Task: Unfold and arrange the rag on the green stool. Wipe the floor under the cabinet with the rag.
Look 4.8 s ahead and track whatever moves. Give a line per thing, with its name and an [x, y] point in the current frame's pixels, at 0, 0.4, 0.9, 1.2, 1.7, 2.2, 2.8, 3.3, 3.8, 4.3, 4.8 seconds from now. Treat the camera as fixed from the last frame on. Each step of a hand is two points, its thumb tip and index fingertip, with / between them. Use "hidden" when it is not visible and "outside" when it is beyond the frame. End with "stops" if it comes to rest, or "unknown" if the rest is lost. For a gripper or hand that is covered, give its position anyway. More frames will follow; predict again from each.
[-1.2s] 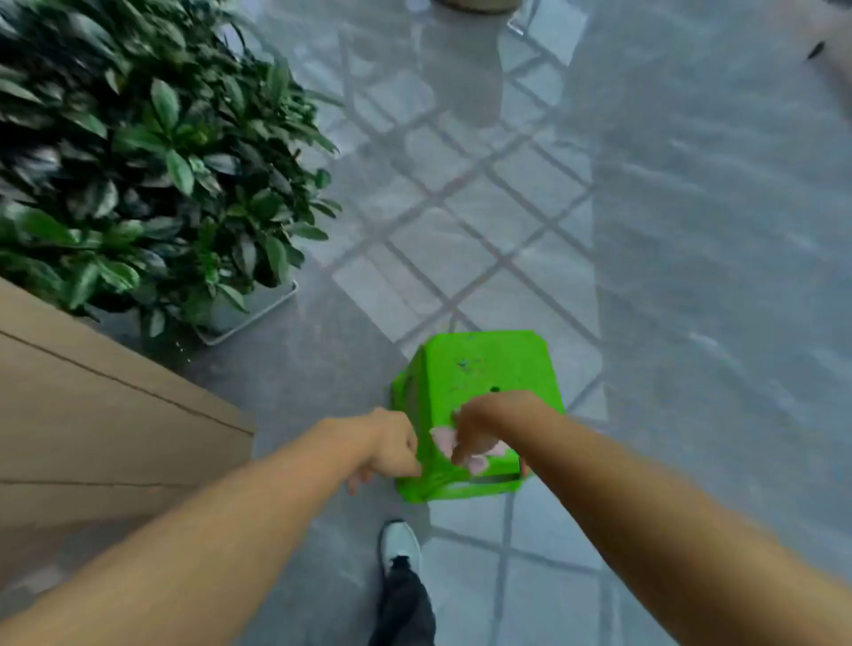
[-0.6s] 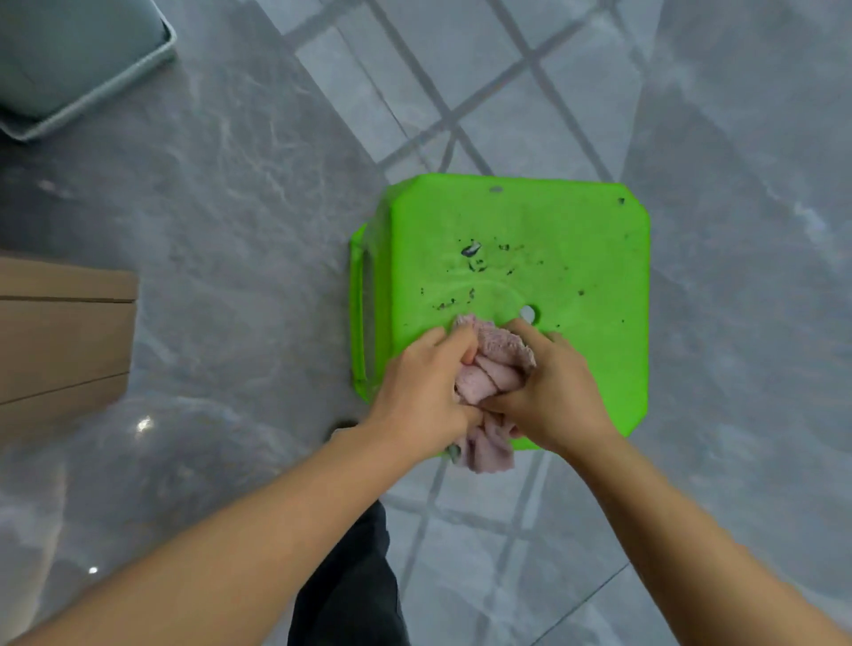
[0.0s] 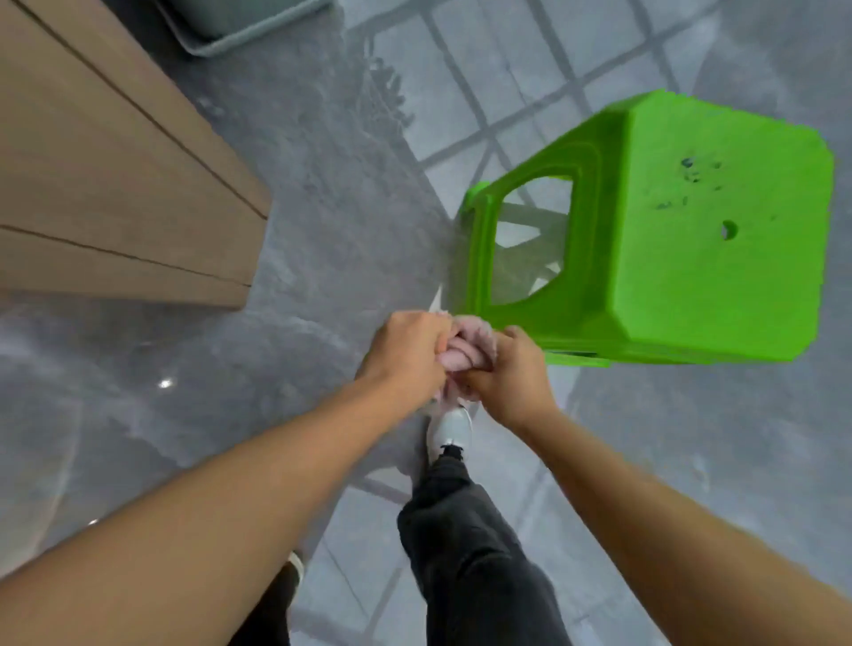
pink and green rag: [465, 352] [282, 275] [267, 315] [303, 187] [288, 245] [274, 306] [228, 351] [82, 310] [163, 323] outside [87, 314]
left hand: [454, 354]/[442, 356] [289, 299]/[287, 295] [307, 343]/[257, 334] [305, 344]/[236, 348] [311, 348]/[237, 347] [309, 350]/[233, 350] [208, 403]/[162, 417] [208, 404]/[165, 418] [213, 405]/[169, 417] [175, 420]/[179, 420] [211, 405]/[169, 418]
right hand: [458, 377]/[462, 355] [298, 268]/[287, 251] [280, 343]/[262, 323] [305, 219]/[311, 197] [298, 257]/[284, 246] [286, 336]/[259, 320] [254, 374]/[221, 359] [94, 346]/[65, 315] [175, 360]/[161, 321] [1, 419]/outside [113, 347]/[87, 316]

